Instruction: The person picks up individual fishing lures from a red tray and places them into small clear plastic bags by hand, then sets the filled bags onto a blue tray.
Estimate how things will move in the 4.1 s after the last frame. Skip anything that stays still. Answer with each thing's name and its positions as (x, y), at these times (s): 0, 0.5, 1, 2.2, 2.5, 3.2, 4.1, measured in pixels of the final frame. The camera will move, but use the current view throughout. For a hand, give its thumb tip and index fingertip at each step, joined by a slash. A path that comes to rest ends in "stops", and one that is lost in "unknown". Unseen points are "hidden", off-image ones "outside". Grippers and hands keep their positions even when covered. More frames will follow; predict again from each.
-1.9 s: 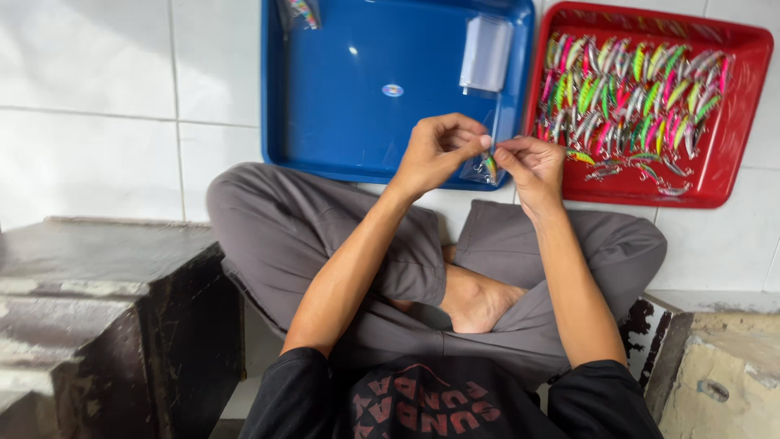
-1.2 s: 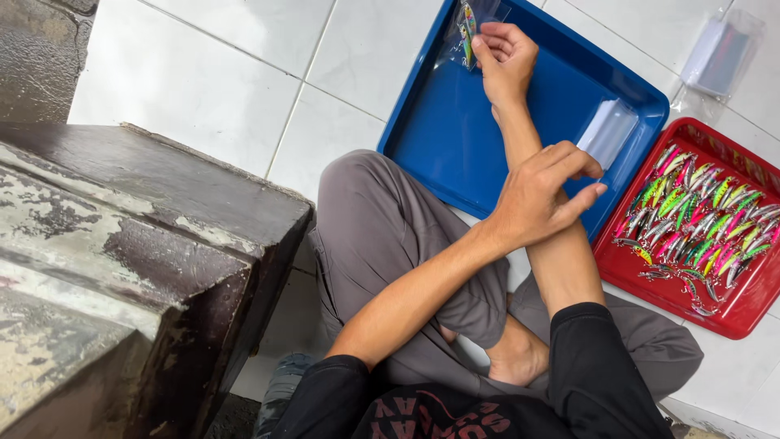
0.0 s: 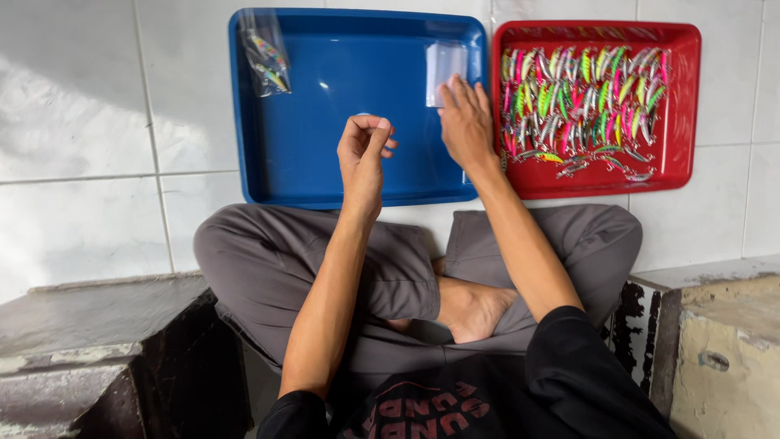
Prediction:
small clear plastic bag: (446, 76) (421, 151) (445, 171) (462, 181) (446, 172) (439, 150) (463, 170)
left hand: (384, 120)/(384, 126) (434, 140)/(423, 132) (440, 159)/(436, 153) (459, 186)/(452, 177) (441, 166)/(436, 154) (431, 148)/(420, 145) (465, 181)/(459, 164)
right hand: (441, 110)/(441, 84) (431, 161)/(423, 149) (520, 159)/(518, 156) (505, 155)/(509, 149) (507, 152)/(512, 147) (498, 156)/(502, 150) (529, 137)/(526, 134)

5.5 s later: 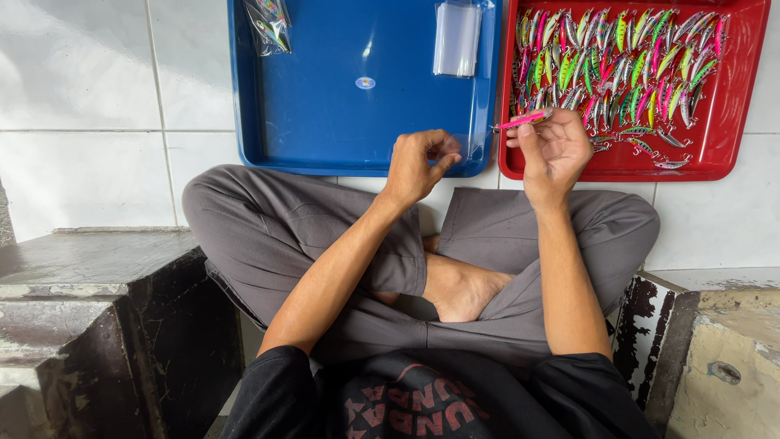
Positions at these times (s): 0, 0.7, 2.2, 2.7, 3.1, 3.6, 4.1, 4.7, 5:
small clear plastic bag: (467, 149) (461, 150) (462, 166) (463, 180) (464, 178) (463, 178) (465, 167) (464, 173) (464, 177)
pink and green fishing lure: (522, 121) (496, 133) (467, 148) (465, 157) (471, 158) stops
left hand: (458, 156)/(458, 152) (461, 158)/(459, 147) (468, 173)/(470, 162) (466, 180)/(469, 173) (473, 179)/(473, 165) (477, 181)/(479, 165) (475, 179)/(473, 169) stops
right hand: (523, 123)/(534, 113) (496, 134)/(507, 127) (474, 143)/(471, 138) (464, 146)/(452, 142) (475, 140)/(460, 139) (469, 148)/(469, 145) (468, 145)/(468, 141) (468, 146)/(470, 143) (469, 142)/(463, 148)

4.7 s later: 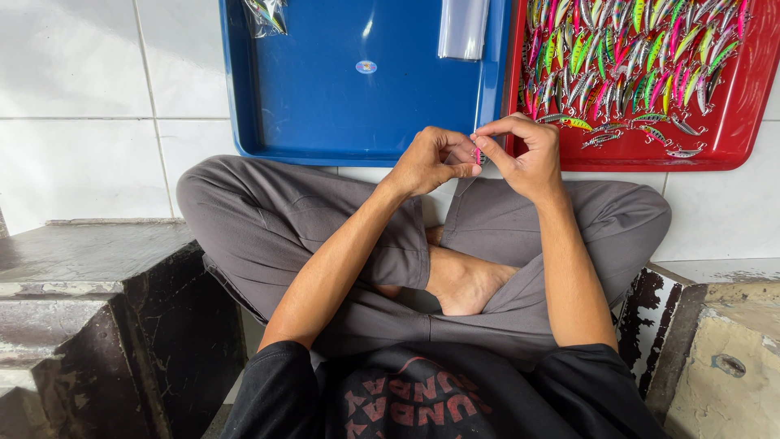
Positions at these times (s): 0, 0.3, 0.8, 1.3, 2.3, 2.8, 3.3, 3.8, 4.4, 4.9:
small clear plastic bag: (470, 165) (471, 168) (469, 177) (471, 179) (467, 145) (458, 131) (450, 133) (459, 130) (449, 102) (457, 115)
pink and green fishing lure: (477, 155) (477, 154) (475, 157) (471, 181) (462, 142) (461, 139) (451, 143) (462, 142) (462, 121) (466, 129)
left hand: (484, 173)/(484, 160) (482, 173)/(481, 163) (481, 172)/(479, 161) (482, 172)/(479, 163) (476, 147)/(467, 122) (461, 122)/(455, 111) (463, 129)/(451, 112) (463, 126)/(454, 113) (447, 107)/(439, 98) (455, 119)/(442, 102)
right hand: (475, 136)/(478, 133) (477, 132)/(470, 138) (477, 134)/(468, 143) (474, 133)/(463, 153) (473, 134)/(480, 120) (482, 117)/(487, 114) (458, 136)/(463, 129) (469, 128)/(470, 123) (461, 130)/(459, 126) (445, 147)/(448, 143)

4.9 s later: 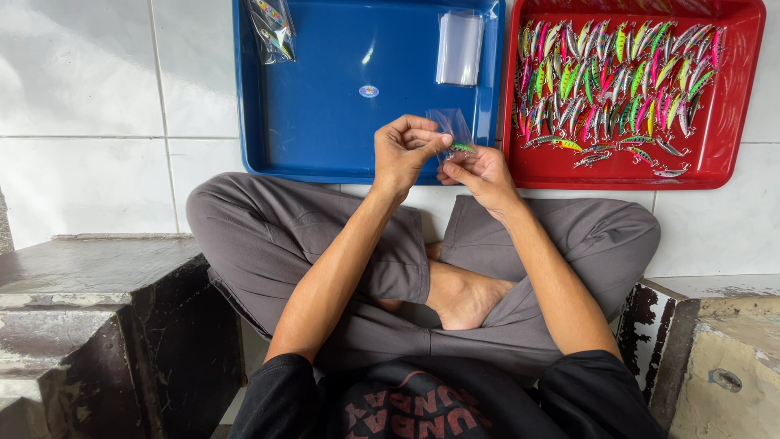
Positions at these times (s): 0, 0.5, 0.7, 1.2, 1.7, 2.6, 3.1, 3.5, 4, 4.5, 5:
small clear plastic bag: (452, 135) (451, 143) (462, 140) (459, 148) (449, 117) (267, 42) stops
pink and green fishing lure: (461, 149) (452, 154) (458, 154) (459, 163) (444, 136) (272, 60) stops
small clear plastic bag: hidden hidden hidden hidden hidden hidden (448, 48) (451, 49) (452, 146) (448, 150) (446, 149)
left hand: (451, 140)/(438, 124) (454, 141)/(455, 131) (457, 142)/(452, 142) (456, 143)/(455, 142) (420, 114)/(402, 89) (374, 122)/(376, 124) (423, 129)/(417, 130) (432, 133)/(426, 131) (458, 172)/(455, 139) (450, 153)/(440, 132) (449, 154)/(432, 139)
right hand: (441, 165)/(444, 162) (449, 154)/(457, 147) (454, 152)/(466, 147) (459, 151)/(467, 147) (436, 134)/(442, 127) (262, 51)/(264, 18) (441, 89)/(438, 54) (441, 82)/(442, 68) (449, 157)/(443, 148) (559, 152)/(558, 139) (564, 155)/(563, 141)

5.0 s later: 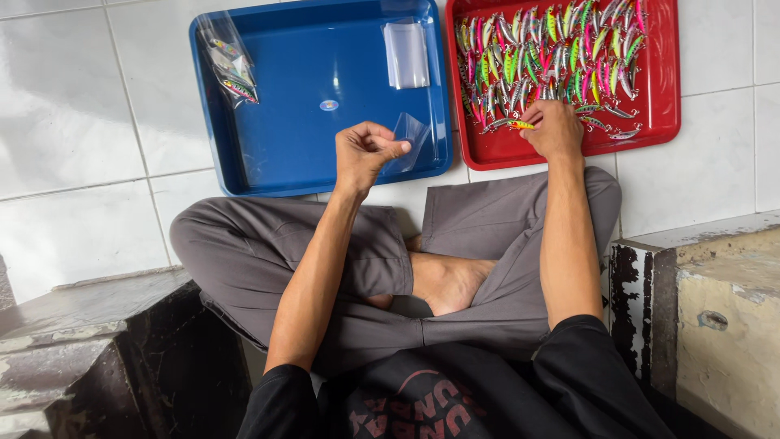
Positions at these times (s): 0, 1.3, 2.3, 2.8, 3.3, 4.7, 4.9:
small clear plastic bag: (408, 143) (424, 152) (426, 143) (428, 145) stops
yellow and orange fishing lure: (522, 124) (503, 105) (465, 122) (468, 123) (468, 127) (462, 132) (461, 130)
left hand: (412, 147)/(394, 136) (425, 160)/(410, 145) (421, 158)/(411, 143) (423, 161)/(414, 145) stops
right hand: (525, 134)/(522, 121) (502, 102)/(508, 99) (459, 121)/(468, 114) (460, 123)/(472, 114) (459, 125)/(472, 117) (454, 127)/(465, 119) (454, 127)/(465, 119)

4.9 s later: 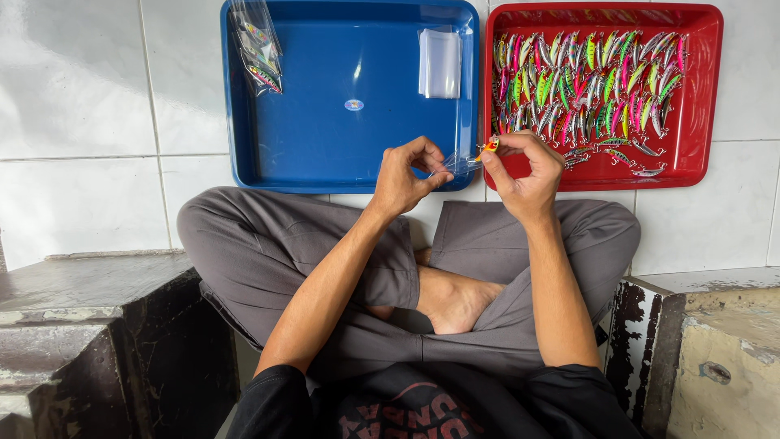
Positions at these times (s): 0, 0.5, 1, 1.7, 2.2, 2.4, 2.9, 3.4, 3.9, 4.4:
yellow and orange fishing lure: (486, 149) (475, 159) (472, 160) (469, 161) (465, 163) (464, 162) (461, 166) (460, 167) (458, 165) (454, 171)
left hand: (450, 177)/(443, 162) (452, 179)/(447, 162) (450, 181)/(450, 159) (457, 191)/(459, 161) stops
right hand: (485, 149)/(496, 142) (474, 160)/(478, 152) (476, 158)/(478, 152) (470, 150)/(472, 135) (472, 149)/(466, 138) (465, 150)/(460, 137) (458, 151)/(456, 139) (456, 153)/(456, 143) (463, 151)/(456, 142) (466, 152)/(449, 150)

